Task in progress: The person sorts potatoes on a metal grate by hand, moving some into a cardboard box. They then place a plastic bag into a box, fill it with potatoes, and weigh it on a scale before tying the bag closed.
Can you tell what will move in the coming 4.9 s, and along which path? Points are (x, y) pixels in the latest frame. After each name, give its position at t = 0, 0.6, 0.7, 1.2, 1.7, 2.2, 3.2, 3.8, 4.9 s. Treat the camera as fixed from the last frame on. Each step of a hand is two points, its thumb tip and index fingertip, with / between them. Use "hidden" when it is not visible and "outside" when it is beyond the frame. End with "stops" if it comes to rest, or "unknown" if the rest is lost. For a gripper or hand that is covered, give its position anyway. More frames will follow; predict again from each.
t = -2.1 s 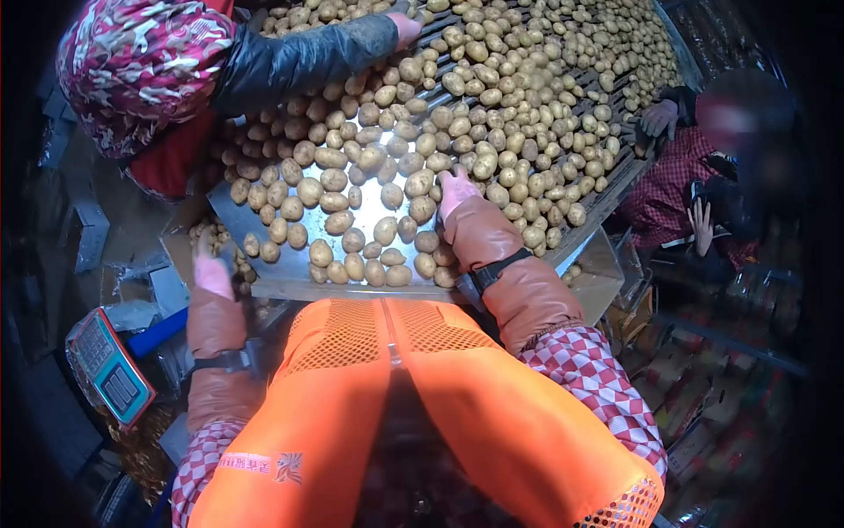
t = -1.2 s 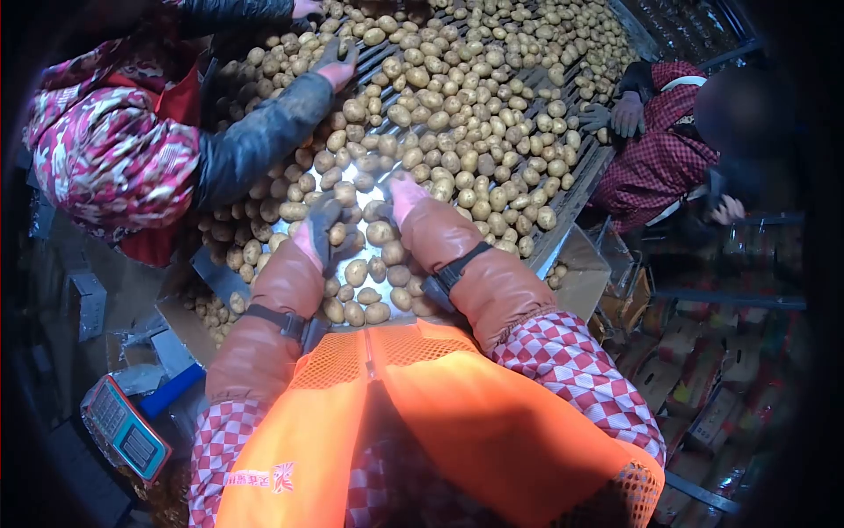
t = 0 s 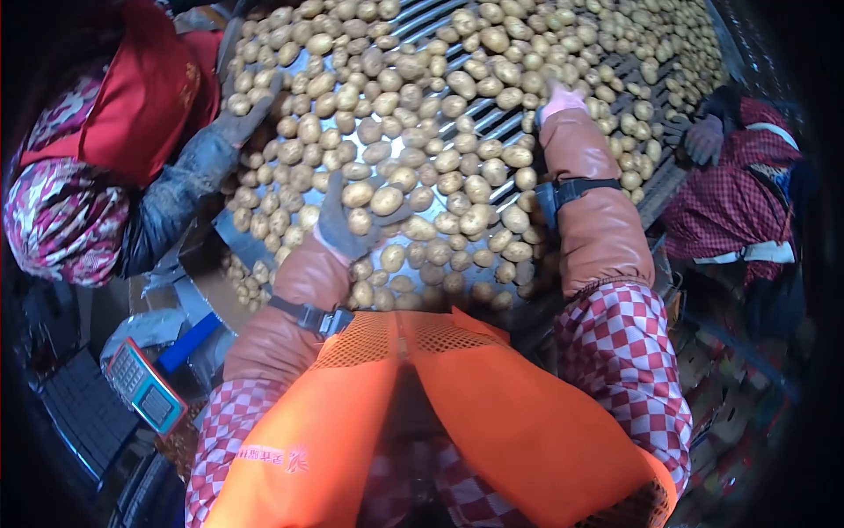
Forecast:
few small potatoes: hidden hidden hidden hidden (564, 157) (327, 308) hidden hidden hidden
left hand: (341, 173)/(395, 169) (201, 283)/(209, 273) (225, 266)/(221, 254) (338, 161)/(338, 135) (343, 173)/(337, 135) (303, 285)/(318, 262) (285, 176)/(280, 166) (357, 273)/(358, 251) (237, 158)/(244, 126)
right hand: (549, 105)/(545, 78) (539, 102)/(548, 70) (535, 103)/(545, 72) (532, 109)/(542, 83) (582, 144)/(566, 122) (299, 293)/(296, 310) (473, 267)/(476, 243) (379, 257)/(372, 249) (477, 241)/(490, 208)

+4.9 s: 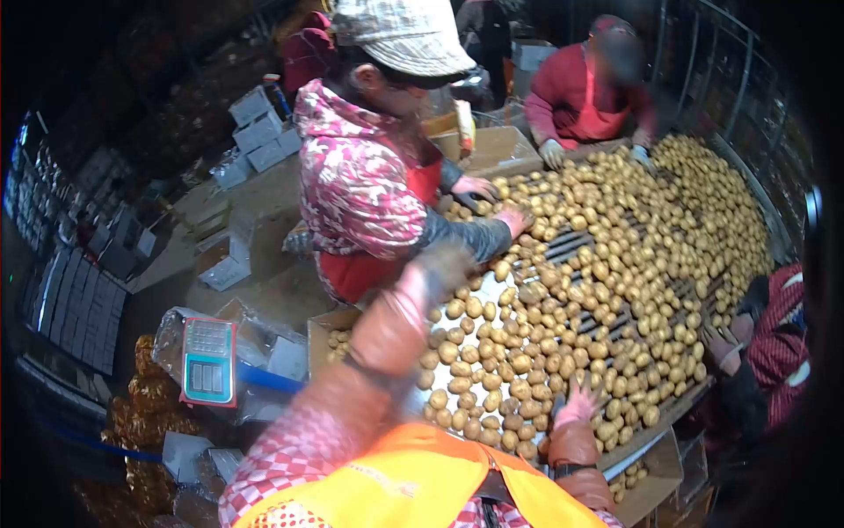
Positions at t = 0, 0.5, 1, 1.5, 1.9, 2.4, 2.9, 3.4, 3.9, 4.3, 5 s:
left hand: (467, 274)/(473, 262) (500, 336)/(506, 332) (571, 383)/(603, 334) (661, 400)/(680, 334) (634, 338)/(657, 306) (532, 402)/(548, 379) (549, 251)/(546, 196) (677, 335)/(690, 300) (522, 390)/(549, 381) (498, 364)/(506, 342) (542, 405)/(565, 378)
right hand: (557, 402)/(573, 380) (703, 342)/(707, 320) (611, 367)/(638, 320) (623, 384)/(631, 356) (594, 382)/(592, 369) (595, 398)/(606, 387) (680, 325)/(684, 284) (591, 386)/(581, 375) (583, 403)/(609, 384) (579, 382)/(589, 365) (600, 399)/(609, 388)

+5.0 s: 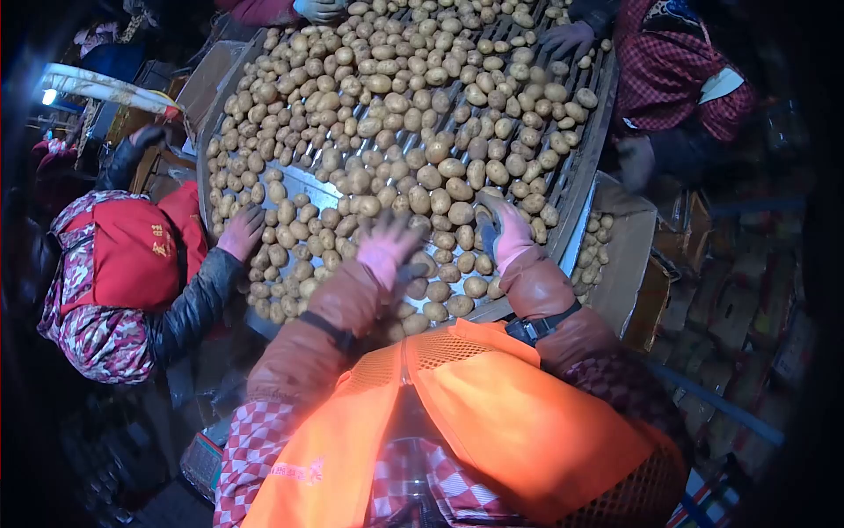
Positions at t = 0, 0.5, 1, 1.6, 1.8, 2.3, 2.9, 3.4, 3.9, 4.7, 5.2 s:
few small potatoes: hidden hidden hidden (379, 268) (337, 299) hidden hidden hidden hidden hidden hidden
left hand: (424, 269)/(423, 224) (399, 268)/(391, 229) (408, 257)/(405, 219) (383, 267)/(383, 248) (329, 279)/(346, 276) (247, 367)/(255, 361) (365, 293)/(366, 278) (492, 440)/(520, 348) (526, 78)/(493, 26) (497, 198)/(498, 166) (404, 291)/(400, 256)
right hand: (481, 215)/(482, 196) (485, 129)/(485, 105) (498, 137)/(495, 114) (442, 172)/(443, 154) (470, 201)/(484, 168) (449, 232)/(454, 195) (625, 68)/(629, 34) (646, 355)/(680, 273) (500, 193)/(484, 179) (509, 227)/(492, 219) (513, 286)/(504, 249)

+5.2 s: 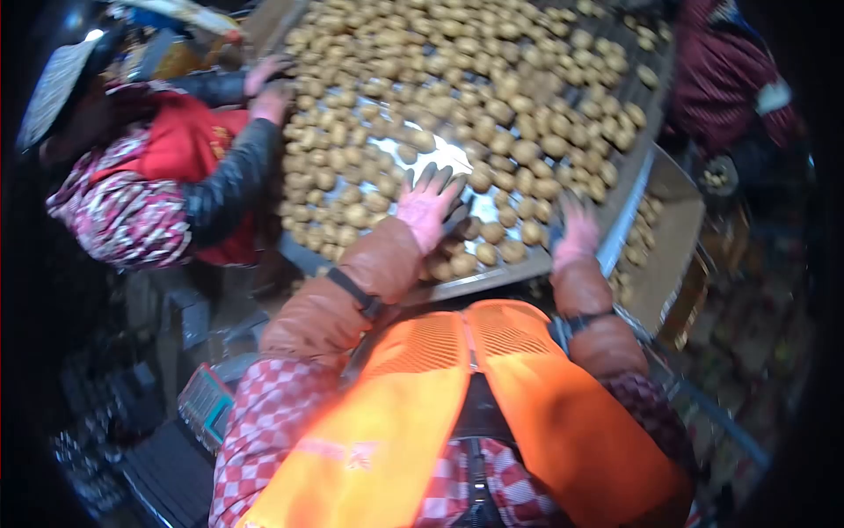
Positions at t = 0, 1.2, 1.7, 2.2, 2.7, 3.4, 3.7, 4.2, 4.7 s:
handful of yellow potatoes: hidden hidden hidden hidden (452, 220) (466, 240) (469, 226) (430, 244) hidden
left hand: (462, 215)/(463, 176) (497, 172)/(501, 146) (467, 166)/(462, 142) (497, 209)/(497, 216) (468, 194)/(478, 207) (470, 214)/(492, 219) (470, 220)/(493, 210) (425, 227)/(448, 211) (296, 297)/(292, 291)
right hand: (567, 236)/(562, 194) (541, 178)/(549, 159) (543, 173)/(549, 158) (579, 175)/(572, 149) (571, 158)/(568, 143) (551, 177)/(557, 163) (554, 168)/(563, 157) (463, 232)/(455, 201) (483, 233)/(482, 208)

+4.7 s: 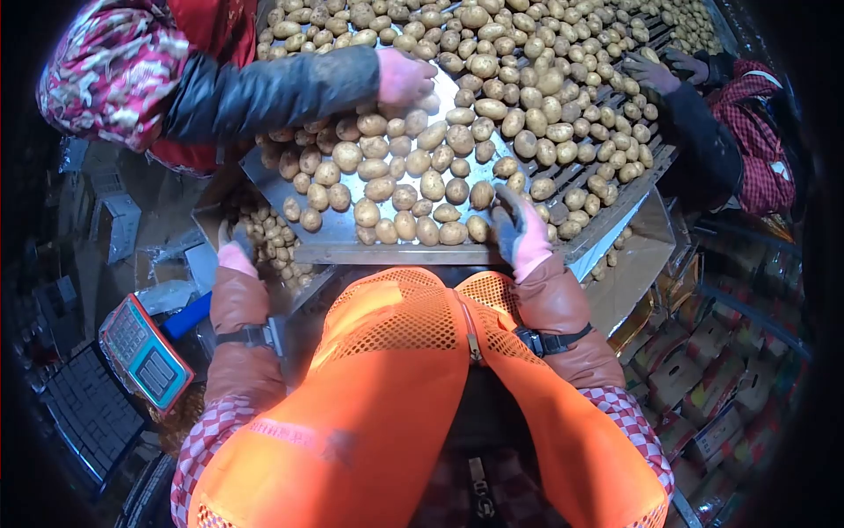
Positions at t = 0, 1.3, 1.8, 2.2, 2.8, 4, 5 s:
handful of yellow potatoes: hidden hidden hidden hidden hidden (508, 163) (495, 191)
left hand: (246, 228)/(242, 219) (501, 211)/(519, 196) (523, 194)/(531, 179) (479, 195)/(486, 170) (370, 178)/(368, 151) (454, 108)/(441, 90) (408, 98)/(413, 83)
right hand: (495, 211)/(501, 185) (534, 203)/(529, 189) (537, 194)/(541, 175) (462, 210)/(466, 170) (488, 121)/(479, 106) (496, 163)/(490, 142) (515, 168)/(485, 157)

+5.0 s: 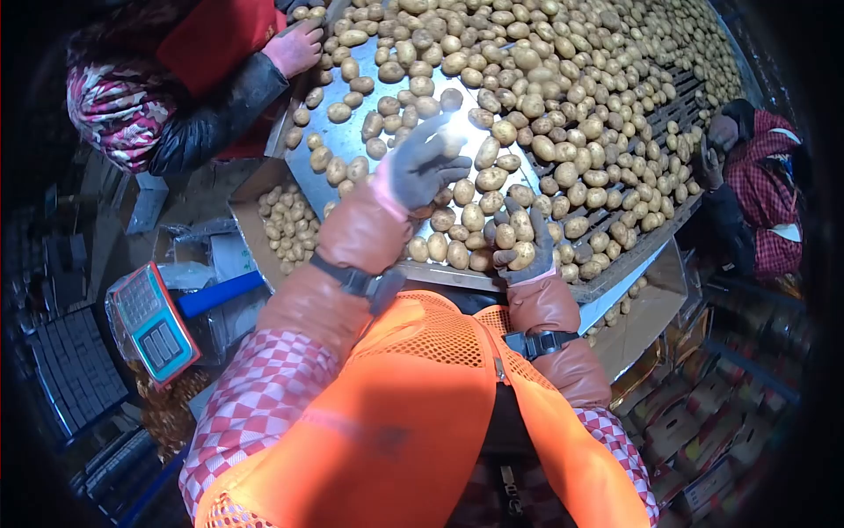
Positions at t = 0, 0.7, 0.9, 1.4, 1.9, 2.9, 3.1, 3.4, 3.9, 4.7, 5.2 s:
handful of yellow potatoes: (516, 235) (367, 269) (308, 260) hidden hidden hidden hidden hidden hidden hidden hidden
large round potato: hidden (284, 243) (264, 260) (506, 250) (607, 338) hidden hidden hidden hidden hidden hidden
small oval potato: hidden hidden hidden hidden hidden hidden hidden hidden hidden (596, 143) (382, 258)
left hand: (441, 137)/(449, 119) (249, 240)/(283, 222) (236, 264)/(264, 247) (414, 208)/(403, 190) (460, 243)/(471, 217) stops
right hand: (538, 214)/(510, 200) (355, 232)/(340, 236) (312, 271)/(311, 252) (495, 239)/(479, 227) (623, 325)/(610, 319) (668, 293)/(658, 278) (599, 243)/(613, 228) (570, 184)/(568, 170) (615, 130)/(614, 128) (600, 148)/(595, 129) (372, 232)/(364, 242)

